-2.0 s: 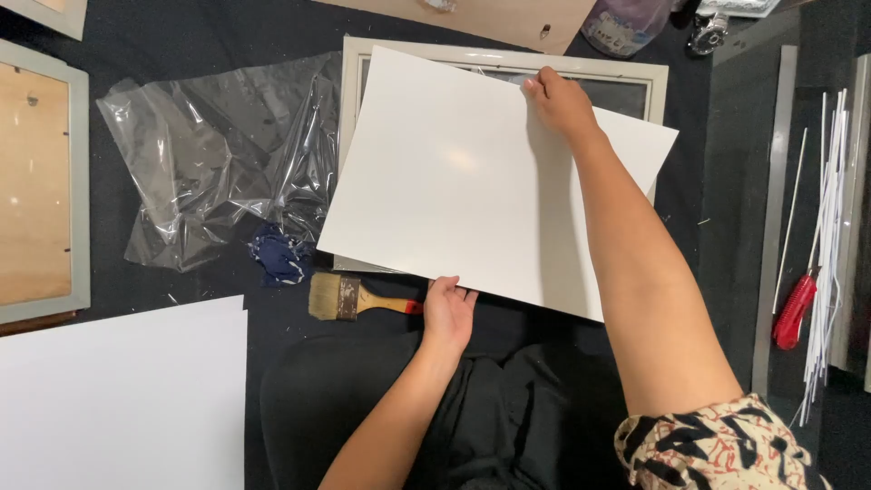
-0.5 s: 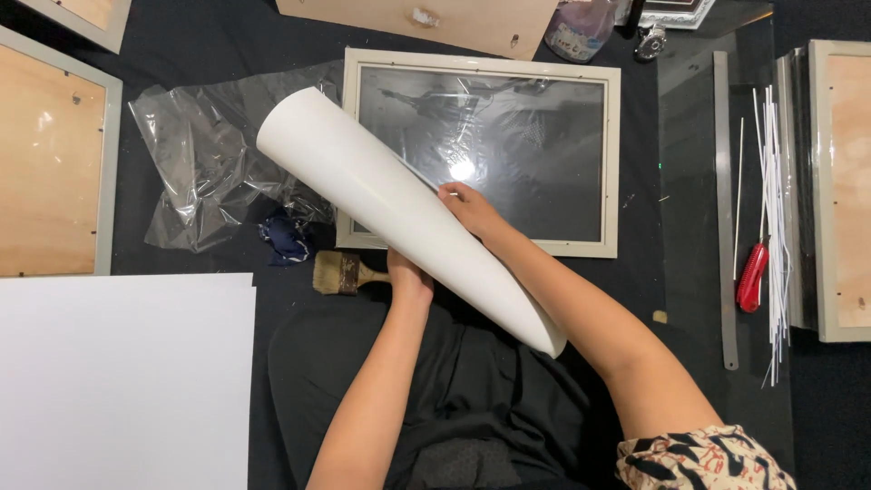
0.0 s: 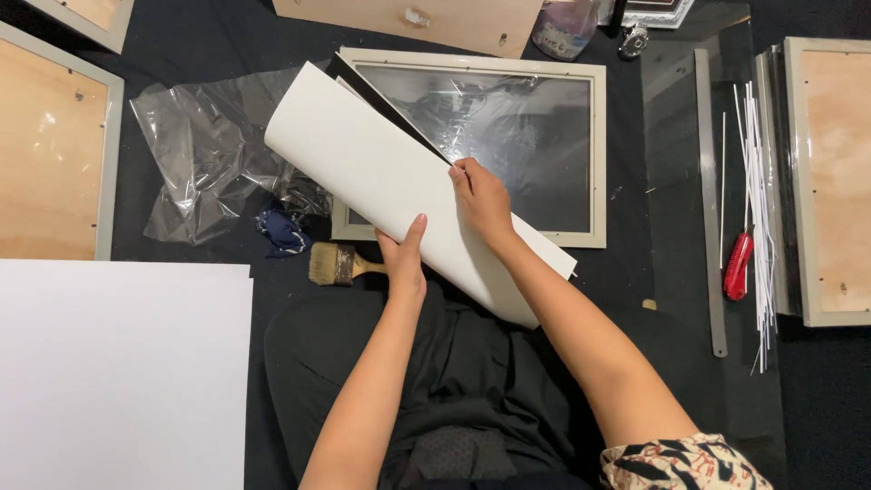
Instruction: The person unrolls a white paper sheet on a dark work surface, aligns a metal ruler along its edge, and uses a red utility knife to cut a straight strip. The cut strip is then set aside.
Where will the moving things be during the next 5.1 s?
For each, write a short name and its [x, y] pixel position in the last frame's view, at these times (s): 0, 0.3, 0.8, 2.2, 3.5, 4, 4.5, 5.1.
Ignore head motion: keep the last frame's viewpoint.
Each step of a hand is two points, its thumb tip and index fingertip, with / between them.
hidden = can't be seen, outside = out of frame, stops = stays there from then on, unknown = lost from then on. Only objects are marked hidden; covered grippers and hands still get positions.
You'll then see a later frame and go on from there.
white paper sheet: [408, 197] [412, 201] [414, 202] [626, 186] [644, 184] [651, 177] stops
left hand: [429, 206]/[382, 205] [430, 213]/[385, 210] [417, 210]/[385, 212] [644, 191]/[591, 169] [671, 204]/[673, 175] [673, 197]/[680, 169] [665, 200]/[678, 175] [666, 200]/[677, 175]
right hand: [451, 169]/[452, 171] [464, 193]/[462, 181] [464, 198]/[461, 179] [654, 203]/[653, 197] [687, 202]/[687, 192] [688, 205]/[686, 202] [680, 203]/[681, 190] [674, 204]/[678, 189]

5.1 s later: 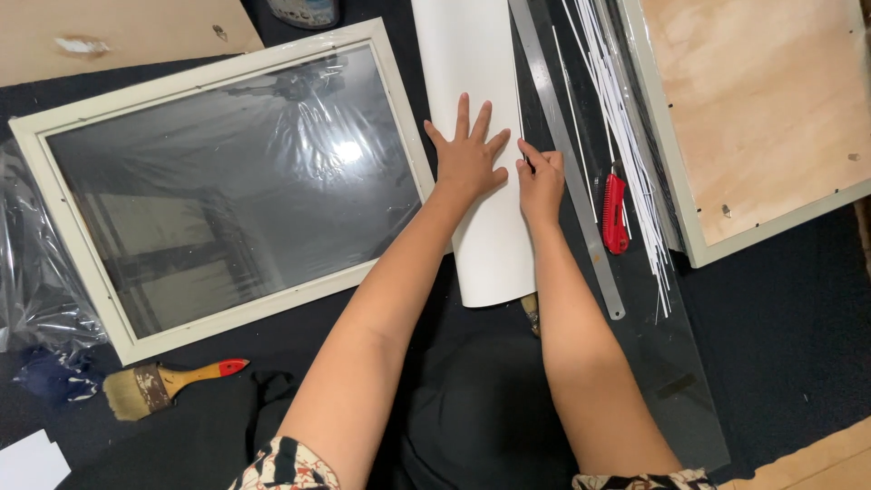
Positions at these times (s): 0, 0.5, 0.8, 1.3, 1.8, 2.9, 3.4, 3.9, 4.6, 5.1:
left hand: [497, 173]/[505, 135] [515, 180]/[510, 133] [517, 188]/[510, 130] [517, 188]/[510, 130] [517, 188]/[510, 130] [516, 188]/[510, 124] [516, 188]/[510, 130] [517, 188]/[510, 130] [509, 160]/[508, 130] [498, 140]/[510, 115]
right hand: [522, 162]/[521, 143] [520, 161]/[520, 142] [520, 162]/[520, 143] [522, 161]/[521, 143] [521, 162]/[521, 142] [527, 188]/[524, 167] stops

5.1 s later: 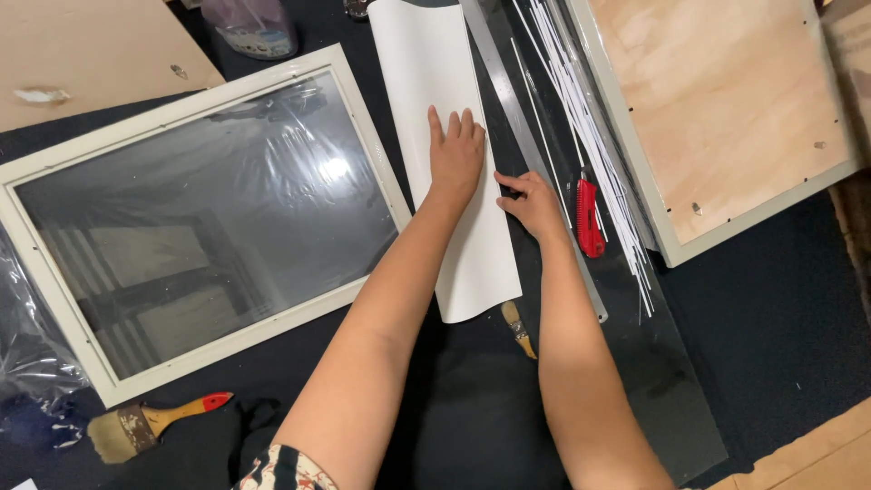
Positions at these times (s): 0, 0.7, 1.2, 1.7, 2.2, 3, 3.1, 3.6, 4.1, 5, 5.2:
long metal ruler: [533, 157] [536, 184] [576, 187] [569, 179] [537, 171] [513, 162] [513, 163] [518, 163] [510, 170] [491, 171] [491, 172]
left hand: [467, 153]/[477, 128] [467, 159]/[475, 123] [467, 161]/[476, 122] [465, 163]/[475, 123] [470, 156]/[474, 117] [491, 179]/[477, 122] [489, 180]/[475, 122] [489, 176]/[474, 119] [489, 178]/[475, 119] [487, 155]/[475, 109] [487, 158]/[475, 112]
right hand: [500, 200]/[496, 177] [543, 197]/[557, 194] [611, 179]/[566, 178] [564, 203]/[570, 201] [526, 187]/[538, 175] [499, 167]/[513, 168] [500, 166]/[514, 168] [497, 165]/[518, 163] [502, 186]/[509, 174] [487, 199]/[493, 169] [488, 200]/[490, 171]

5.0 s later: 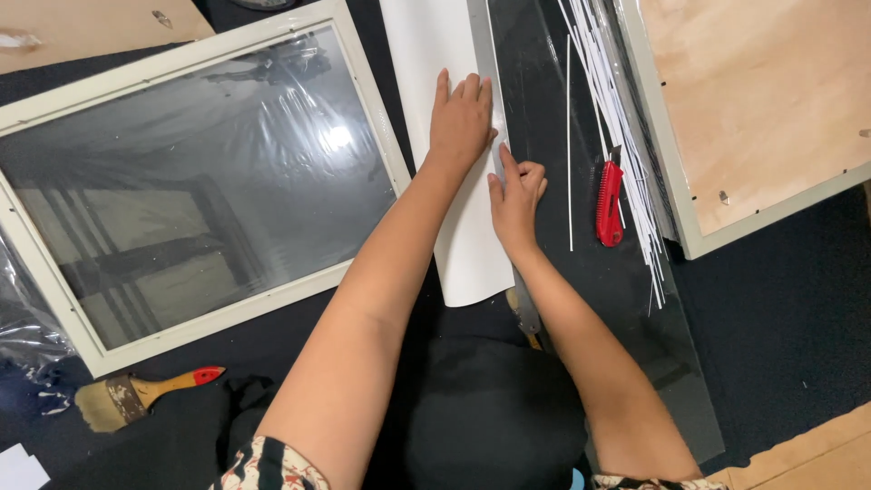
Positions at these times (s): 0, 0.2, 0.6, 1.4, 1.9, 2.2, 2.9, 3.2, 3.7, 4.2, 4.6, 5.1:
left hand: [497, 129]/[487, 78] [497, 133]/[486, 82] [496, 146]/[487, 83] stops
right hand: [495, 177]/[502, 145] [496, 178]/[499, 147] [513, 234]/[531, 204] [510, 277]/[523, 251] [510, 277]/[523, 251] [510, 277]/[523, 251] [510, 293]/[524, 274] stops

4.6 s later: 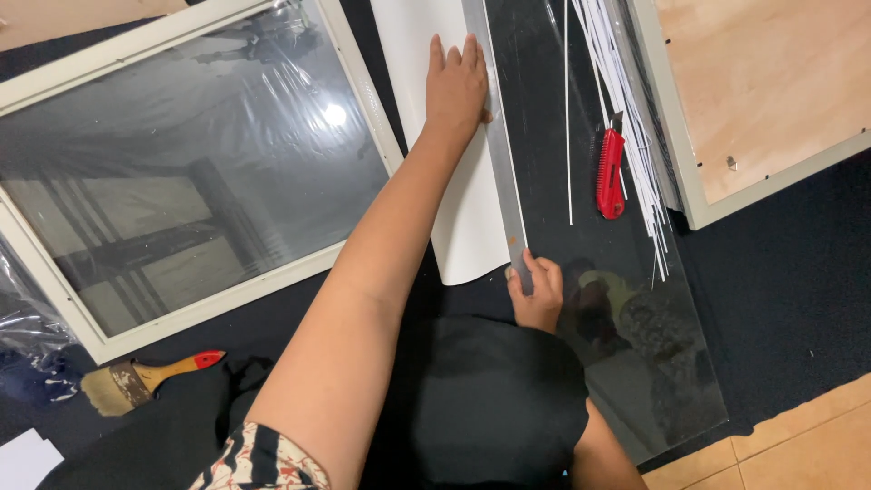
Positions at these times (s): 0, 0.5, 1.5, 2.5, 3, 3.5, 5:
red utility knife: [611, 173] [611, 173] outside outside outside outside [497, 37]
right hand: [515, 270]/[526, 252] [514, 272]/[526, 251] outside outside outside outside [497, 56]/[500, 34]

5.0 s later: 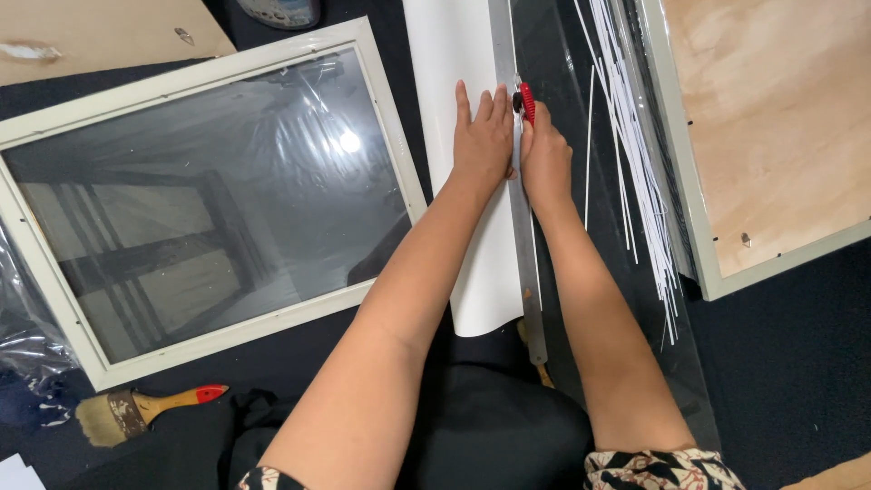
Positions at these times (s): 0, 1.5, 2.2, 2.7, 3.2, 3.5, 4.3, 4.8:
red utility knife: [527, 105] [519, 5] [523, 71] [527, 122] [527, 141] [545, 81] [520, 15] [523, 63]
left hand: [512, 172]/[511, 99] [514, 172]/[515, 100] [512, 168]/[514, 103] [505, 158]/[512, 107] stops
right hand: [525, 122]/[530, 102] [517, 17]/[522, 3] [520, 88]/[529, 70] [526, 138]/[530, 118] [526, 161]/[534, 139] [546, 98]/[542, 81] [517, 29]/[525, 17] [521, 78]/[527, 64]

